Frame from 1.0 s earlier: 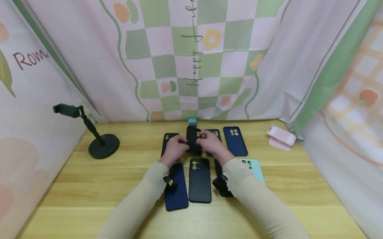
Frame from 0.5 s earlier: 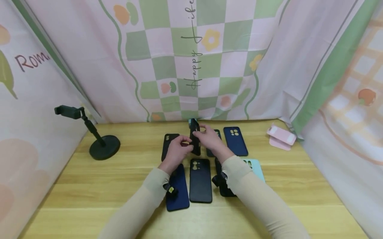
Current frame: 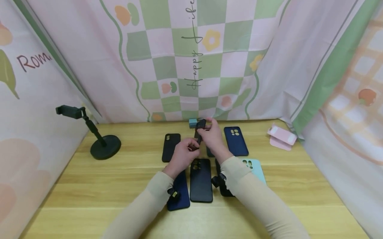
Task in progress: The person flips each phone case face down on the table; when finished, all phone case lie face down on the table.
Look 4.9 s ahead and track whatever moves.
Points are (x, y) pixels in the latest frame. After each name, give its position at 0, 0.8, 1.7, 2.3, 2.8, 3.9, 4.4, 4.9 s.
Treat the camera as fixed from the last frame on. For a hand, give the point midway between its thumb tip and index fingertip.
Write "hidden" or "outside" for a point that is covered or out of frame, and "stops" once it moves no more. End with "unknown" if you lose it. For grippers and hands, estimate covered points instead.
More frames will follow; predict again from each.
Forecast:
black phone case: (199, 133) (195, 140) (192, 143) stops
dark green phone case: (211, 147) (211, 147) (211, 147) (211, 147) (211, 147) (215, 141) (213, 136) (215, 137)
left hand: (207, 149) (196, 146) (192, 145) (201, 143) (215, 142) (217, 144) (227, 148) (218, 145)
right hand: (210, 123) (210, 126) (205, 140) (214, 136) (228, 135) (226, 137) (226, 136) (229, 131)

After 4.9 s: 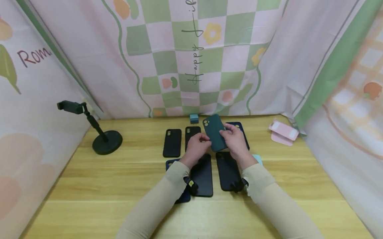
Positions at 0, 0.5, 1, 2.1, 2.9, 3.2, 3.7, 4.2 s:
navy blue phone case: (239, 135) (239, 135) (239, 135) (239, 135) (238, 136) (232, 134) (233, 126) (236, 127)
left hand: (219, 141) (216, 139) (216, 139) (234, 137) (238, 137) (233, 133) (244, 132) (235, 133)
right hand: (230, 126) (230, 132) (228, 135) (245, 131) (252, 131) (246, 131) (245, 124) (251, 124)

